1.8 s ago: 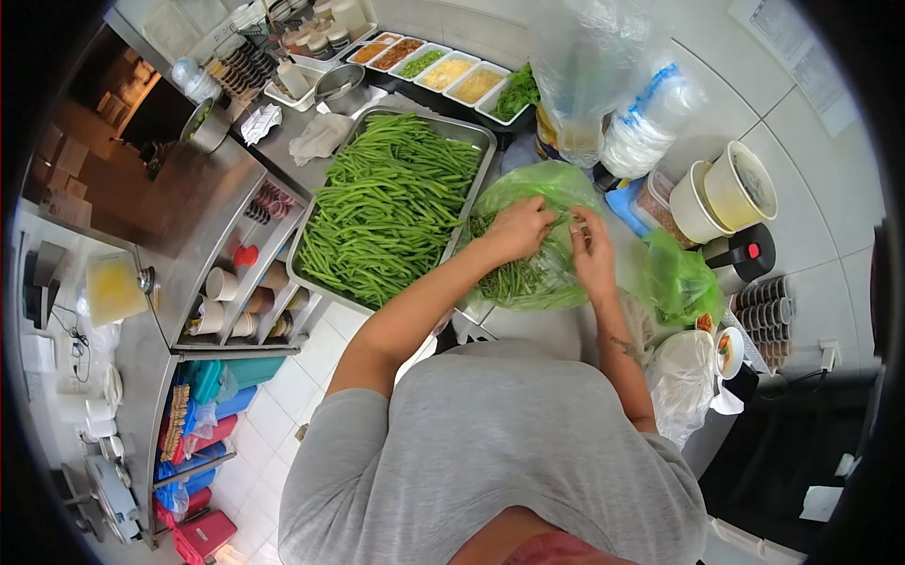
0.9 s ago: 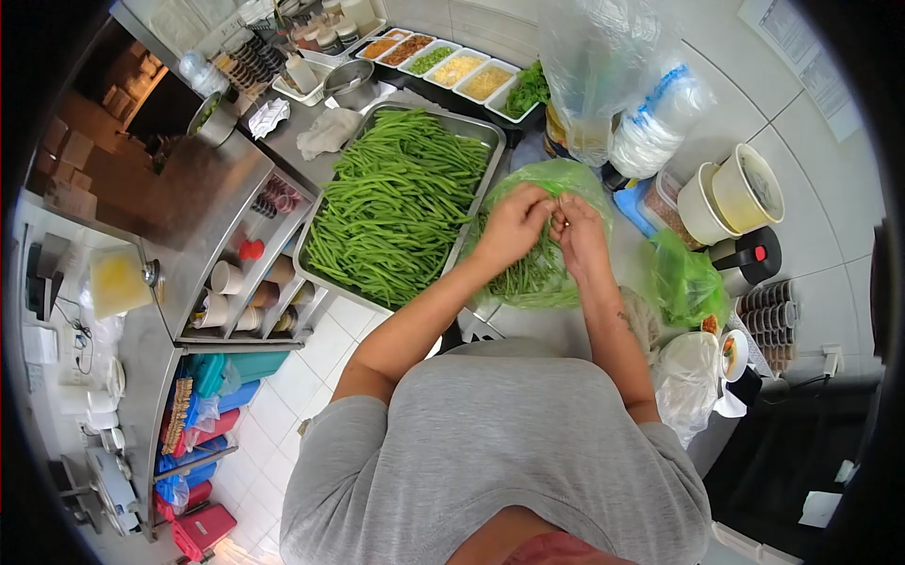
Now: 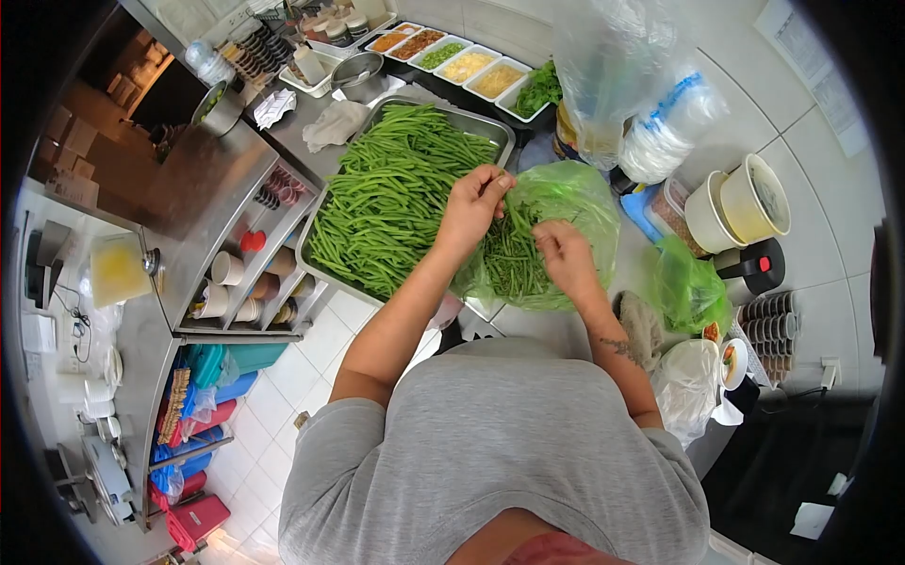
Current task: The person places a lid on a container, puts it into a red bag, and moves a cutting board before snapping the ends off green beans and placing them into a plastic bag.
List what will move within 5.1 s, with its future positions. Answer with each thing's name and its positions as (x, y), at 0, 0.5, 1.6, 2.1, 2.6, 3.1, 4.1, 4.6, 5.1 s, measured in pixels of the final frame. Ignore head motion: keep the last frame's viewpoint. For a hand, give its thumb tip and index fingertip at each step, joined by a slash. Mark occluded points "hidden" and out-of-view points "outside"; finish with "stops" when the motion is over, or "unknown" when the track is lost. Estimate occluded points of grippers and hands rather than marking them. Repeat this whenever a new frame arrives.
small bunch of green beans: (501, 195) (498, 196) (512, 171) hidden hidden hidden hidden hidden hidden
green bean: hidden hidden hidden hidden (536, 236) (527, 243) (527, 209) (527, 238) (489, 142)
left hand: (509, 179)/(512, 186) (489, 174)/(497, 179) (513, 185)/(529, 169) (531, 234)/(549, 223) (517, 237)/(519, 231) (515, 253)/(517, 254) (517, 196)/(516, 207) (526, 247)/(520, 247) (512, 281)/(520, 268)
right hand: (542, 228)/(540, 230) (555, 217)/(543, 213) (559, 228)/(561, 236) (565, 266)/(567, 262) (551, 249)/(553, 248) (544, 229)/(546, 234) (543, 218)/(540, 218) (534, 227)/(534, 223) (491, 149)/(495, 145)

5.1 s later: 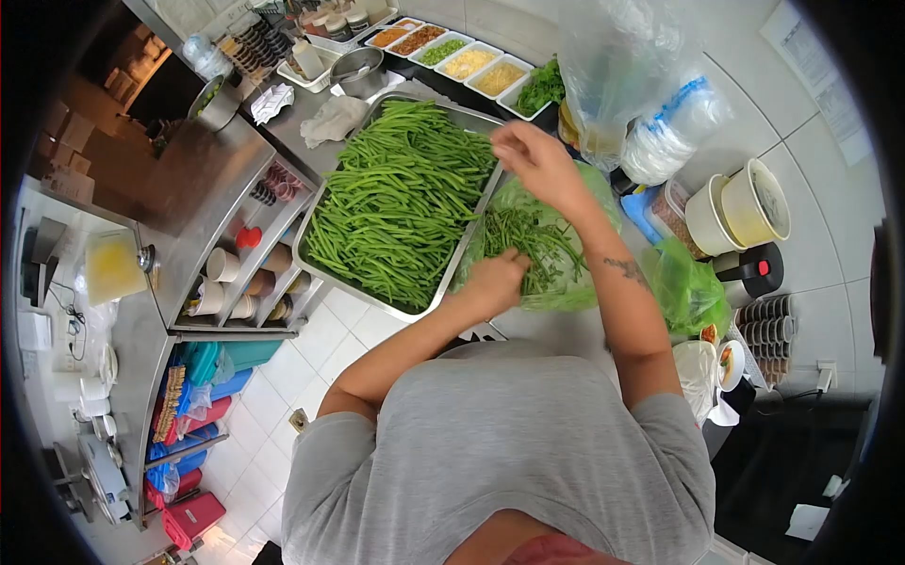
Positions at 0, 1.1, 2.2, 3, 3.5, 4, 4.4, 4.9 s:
handful of green beans: hidden (550, 239) (506, 205) (524, 222) (543, 216) (546, 233) (523, 236) (527, 221)
left hand: (512, 281)/(520, 268) (539, 249)/(547, 241) (511, 181)/(514, 185) (531, 222)/(531, 210) (547, 204)/(549, 208) (550, 242)/(546, 251) (531, 244)/(530, 234) (533, 226)/(530, 217)
right hand: (494, 148)/(498, 144) (553, 251)/(556, 253) (528, 250)/(526, 249) (571, 251)/(572, 240) (554, 238)/(557, 232) (582, 208)/(578, 207) (563, 216)/(562, 211) (570, 275)/(582, 273)

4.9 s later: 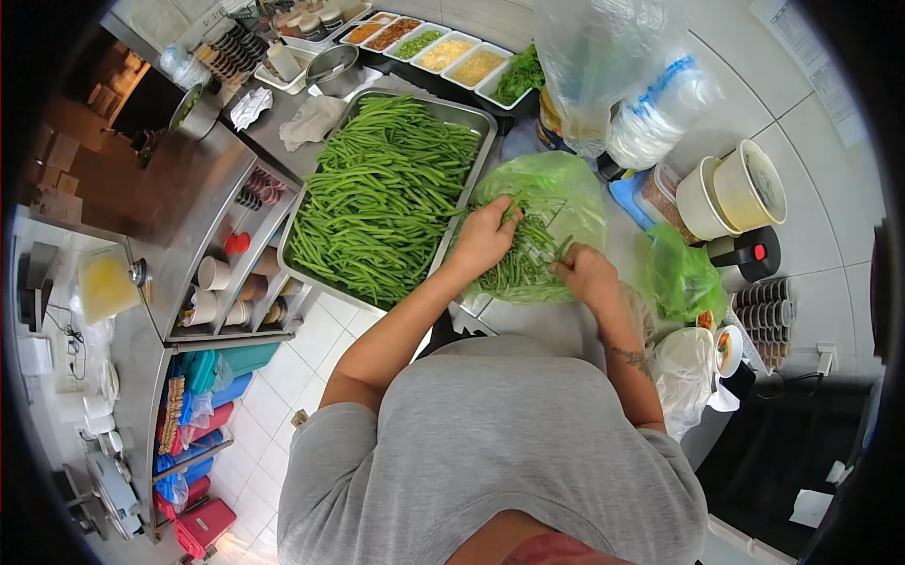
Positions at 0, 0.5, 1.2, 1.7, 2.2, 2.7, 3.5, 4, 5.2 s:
handful of green beans: (511, 213) (547, 236) (496, 205) (496, 208) (534, 227) (544, 232) (553, 250) (506, 216) (482, 208)
left hand: (517, 218)/(513, 209) (538, 252)/(547, 238) (516, 200)/(516, 206) (508, 207)/(503, 201) (521, 239)/(539, 221) (537, 243)/(545, 228) (559, 255)/(561, 237) (519, 222)/(514, 210) (501, 201)/(499, 206)
right hand: (558, 266)/(571, 263) (562, 250)/(560, 242) (554, 226)/(559, 222) (555, 241)/(559, 238) (561, 241)/(569, 236) (561, 244)/(562, 243) (547, 241)/(547, 231) (547, 251)/(551, 244) (567, 253)/(572, 249)

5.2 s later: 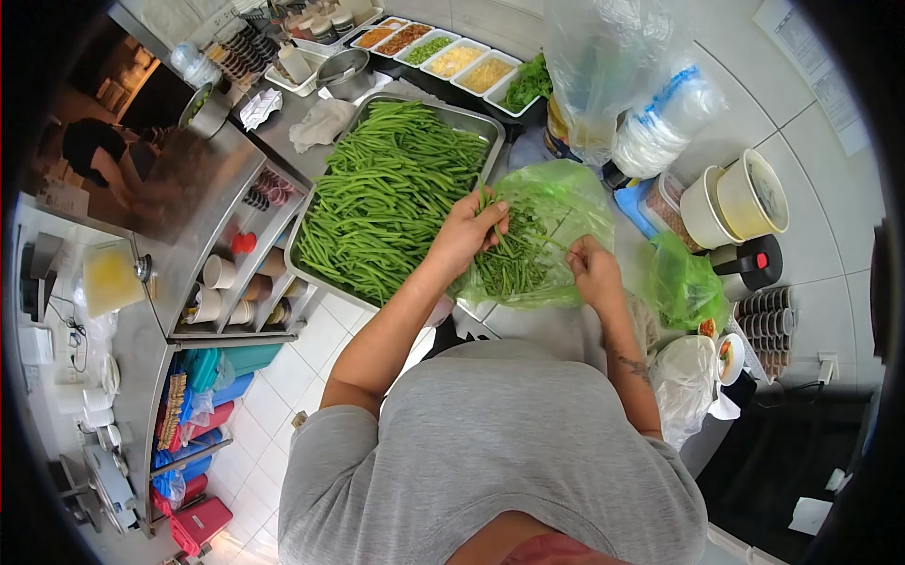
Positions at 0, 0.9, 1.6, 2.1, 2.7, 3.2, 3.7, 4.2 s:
handful of green beans: (489, 213) (495, 218) (484, 149) hidden hidden hidden hidden hidden
green bean: hidden hidden hidden hidden hidden (559, 247) (536, 250) (534, 238)
left hand: (509, 207)/(506, 212) (508, 198)/(515, 201) (484, 183)/(495, 171) (511, 278)/(526, 274) (487, 308)/(484, 295) (481, 273)/(482, 258) (516, 235)/(516, 231) (496, 218)/(496, 209)
right hand: (572, 259)/(577, 256) (547, 239)/(546, 229) (550, 307)/(558, 306) (549, 265)/(552, 252) (551, 269)/(558, 256) (564, 255)/(557, 242) (544, 257)/(536, 249) (540, 235)/(535, 232)

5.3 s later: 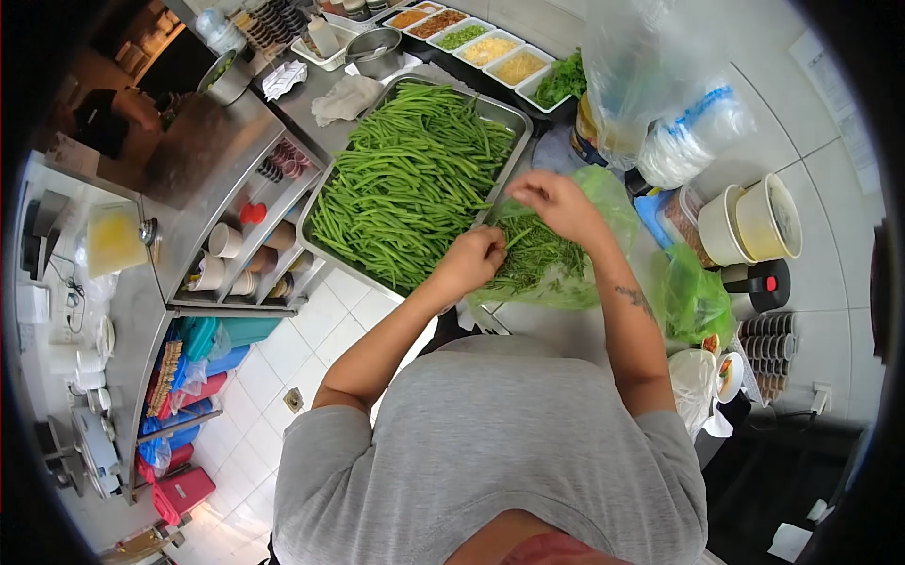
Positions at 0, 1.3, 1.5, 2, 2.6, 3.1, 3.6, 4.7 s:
long green bean: hidden hidden hidden hidden hidden hidden (548, 249) (564, 223)
left hand: (501, 252)/(499, 248) (518, 252)/(524, 246) (530, 224)/(529, 219) (542, 231)/(536, 234) (514, 250)/(520, 241) (525, 247)/(530, 238) (533, 254)/(531, 249) (540, 254)/(532, 258)
right hand: (517, 195)/(512, 189) (546, 258)/(545, 246) (541, 245)/(543, 244) (545, 242)/(533, 252) (566, 257)/(569, 246) (564, 261)/(562, 255) (561, 259)/(557, 246) (575, 211)/(567, 212)

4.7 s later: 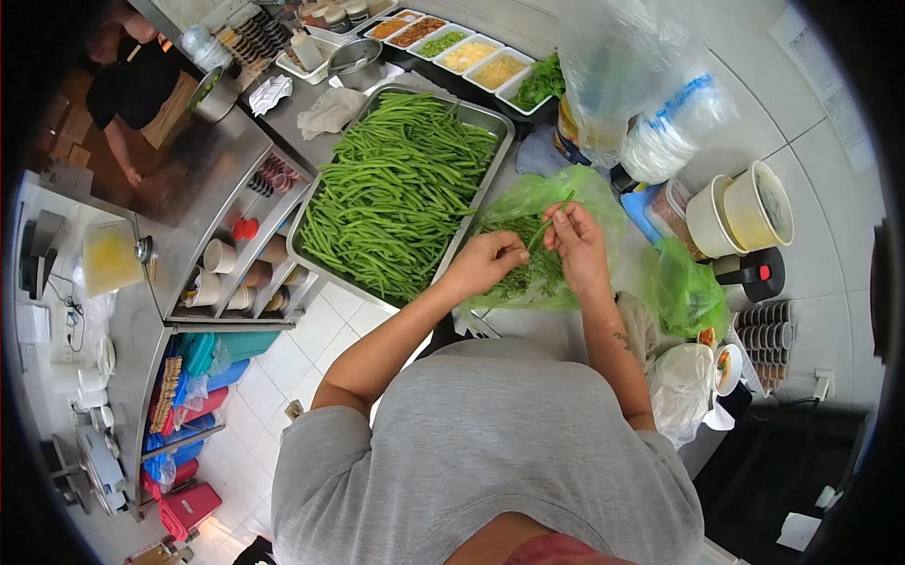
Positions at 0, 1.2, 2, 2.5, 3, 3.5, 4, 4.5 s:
left hand: (525, 257)/(517, 261) (476, 304)/(497, 281) (459, 299)/(459, 291) (513, 259)/(531, 243) (498, 225)/(511, 195) (504, 242)/(516, 230) (506, 253)/(519, 237) (512, 282)/(522, 260)
right hand: (557, 212)/(549, 214) (544, 199)/(531, 193) (558, 257)/(544, 241) (569, 221)/(556, 193) (556, 265)/(537, 255) (564, 247)/(565, 228) (559, 261)/(558, 236) (576, 265)/(566, 244)

